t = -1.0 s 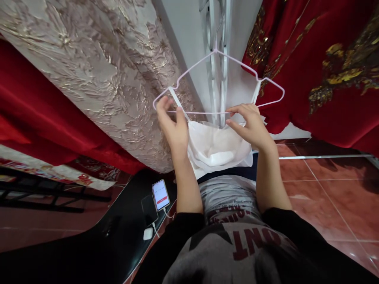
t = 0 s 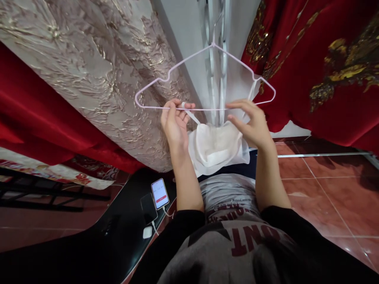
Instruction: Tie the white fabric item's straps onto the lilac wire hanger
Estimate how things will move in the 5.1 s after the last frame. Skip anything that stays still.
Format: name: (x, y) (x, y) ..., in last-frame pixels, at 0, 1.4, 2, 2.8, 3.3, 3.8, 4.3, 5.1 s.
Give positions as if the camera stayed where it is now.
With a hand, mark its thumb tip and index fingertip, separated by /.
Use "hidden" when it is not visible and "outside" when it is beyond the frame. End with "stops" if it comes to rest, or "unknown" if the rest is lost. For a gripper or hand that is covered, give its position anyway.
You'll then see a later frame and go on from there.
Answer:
white fabric item with straps: (217, 146) (208, 146) (218, 145) (220, 147) (215, 146) (208, 147) (215, 147) (215, 147)
left hand: (170, 98)/(177, 103) (140, 111)/(119, 110) (159, 89)/(161, 98) (177, 98)/(174, 107) (192, 115)/(192, 119) (147, 102)/(139, 100) (169, 98)/(169, 104) (165, 107)/(166, 107)
right hand: (230, 115)/(228, 108) (242, 106)/(245, 111) (240, 110)/(241, 111) (258, 76)/(265, 74) (228, 115)/(226, 110) (229, 116)/(226, 112) (251, 102)/(245, 101) (237, 106)/(237, 111)

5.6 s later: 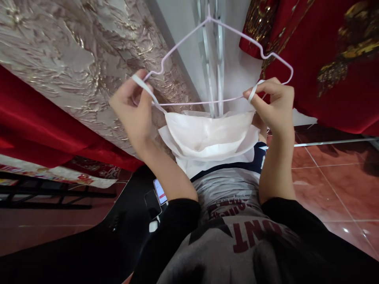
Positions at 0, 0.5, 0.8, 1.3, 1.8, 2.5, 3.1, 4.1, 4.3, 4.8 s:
white fabric item with straps: (210, 140) (219, 138) (221, 138) (217, 140) (214, 142) (215, 140) (218, 135) (210, 141) (214, 145) (219, 138)
left hand: (149, 83)/(144, 71) (159, 94)/(166, 97) (168, 94)/(173, 95) (169, 95)/(173, 99) (186, 106)/(188, 115) (152, 94)/(161, 100) (149, 91)/(161, 100) (163, 81)/(160, 74) (163, 72)/(165, 84) (150, 90)/(167, 104)
right hand: (244, 93)/(244, 99) (241, 97)/(242, 97) (275, 82)/(285, 68) (267, 64)/(272, 47) (237, 96)/(236, 97) (265, 81)/(264, 76) (259, 44)/(265, 25) (251, 84)/(244, 98) (253, 84)/(242, 97) (271, 82)/(278, 71)

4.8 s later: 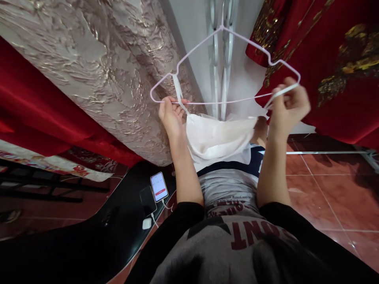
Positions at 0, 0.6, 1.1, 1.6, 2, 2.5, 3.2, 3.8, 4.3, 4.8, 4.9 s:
lilac wire hanger: (223, 70) (219, 71) (223, 72) (217, 71) (213, 71) (218, 70) (215, 72) (223, 71) (219, 71) stops
white fabric item with straps: (221, 139) (217, 142) (216, 142) (207, 144) (218, 142) (218, 141) (215, 147) (213, 141) (216, 142) (235, 136) (227, 138)
left hand: (159, 87)/(173, 102) (158, 97)/(168, 104) (187, 108)/(191, 115) (160, 98)/(156, 93) (166, 94)/(172, 97) (165, 91)/(172, 98) (168, 95)/(175, 98) (178, 79)/(178, 76) (171, 92)/(179, 100) (176, 92)/(177, 99) (176, 92)/(176, 98)
right hand: (274, 90)/(281, 80) (258, 86)/(258, 82) (228, 111)/(229, 106) (225, 114)/(223, 107) (263, 98)/(258, 92) (257, 75)/(258, 63) (222, 111)/(221, 111) (226, 108)/(228, 110) (224, 112)/(222, 109) (287, 71)/(289, 69) (258, 77)/(267, 73)

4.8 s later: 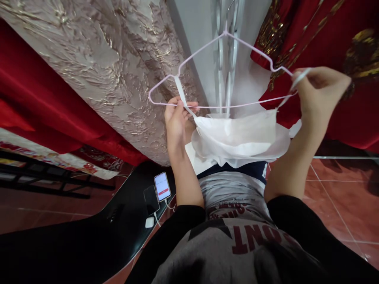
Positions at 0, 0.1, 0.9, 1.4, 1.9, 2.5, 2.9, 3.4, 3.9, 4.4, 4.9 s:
white fabric item with straps: (238, 139) (230, 141) (216, 145) (209, 147) (221, 144) (233, 148) (213, 144) (211, 140) (218, 142) (230, 140) (223, 144)
left hand: (182, 96)/(182, 102) (181, 96)/(181, 101) (194, 113)/(197, 115) (165, 103)/(165, 98) (173, 97)/(179, 102) (175, 93)/(183, 102) (151, 111)/(148, 103) (168, 81)/(167, 77) (166, 92)/(152, 88) (169, 92)/(175, 99) (169, 94)/(175, 100)
right hand: (292, 75)/(294, 73) (262, 81)/(271, 77) (223, 116)/(221, 109) (217, 123)/(214, 110) (257, 98)/(252, 96) (285, 88)/(279, 92) (251, 100)/(253, 106) (243, 108)/(250, 109) (239, 111)/(247, 108) (292, 89)/(303, 84) (265, 92)/(280, 80)

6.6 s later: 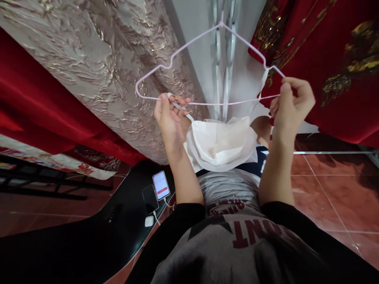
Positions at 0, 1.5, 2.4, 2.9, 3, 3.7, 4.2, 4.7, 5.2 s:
lilac wire hanger: (219, 69) (227, 68) (228, 67) (222, 69) (223, 70) (228, 69) (229, 70) (228, 69) (222, 71)
white fabric item with straps: (221, 143) (208, 143) (220, 141) (229, 138) (223, 140) (221, 142) (221, 141) (220, 142) (213, 144)
left hand: (160, 86)/(173, 100) (158, 104)/(155, 101) (179, 93)/(176, 99) (169, 96)/(161, 102) (172, 97)/(162, 102) (199, 112)/(199, 114) (194, 110)/(191, 109) (157, 96)/(164, 113) (162, 98)/(164, 95)
right hand: (278, 86)/(277, 86) (245, 96)/(253, 104) (241, 102)/(248, 98) (268, 79)/(282, 74) (266, 76)/(276, 67) (237, 101)/(236, 109) (233, 104)/(234, 111) (233, 103)/(236, 110) (228, 104)/(231, 112)

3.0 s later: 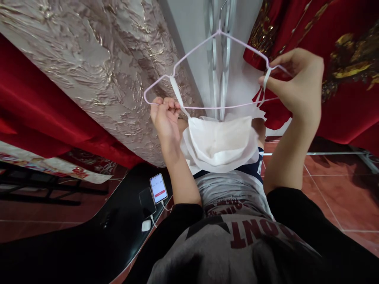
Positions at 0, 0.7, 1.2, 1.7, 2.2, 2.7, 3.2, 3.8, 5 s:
lilac wire hanger: (220, 74) (224, 74) (225, 74) (224, 74) (218, 75) (218, 73) (220, 74) (217, 75) (230, 72)
white fabric item with straps: (220, 142) (218, 143) (218, 142) (217, 143) (211, 146) (217, 144) (218, 142) (214, 152) (207, 149)
left hand: (170, 100)/(161, 105) (197, 114)/(197, 116) (192, 113)/(189, 112) (155, 99)/(162, 116) (160, 102)/(162, 98) (180, 100)/(179, 103) (181, 98)/(178, 103) (183, 101)/(180, 105) (147, 136)/(146, 119)
right hand: (260, 81)/(269, 73) (233, 104)/(233, 112) (230, 107)/(230, 113) (229, 106)/(232, 112) (225, 107)/(228, 114) (263, 97)/(266, 92) (272, 62)/(269, 61) (221, 106)/(223, 110) (233, 102)/(239, 109)

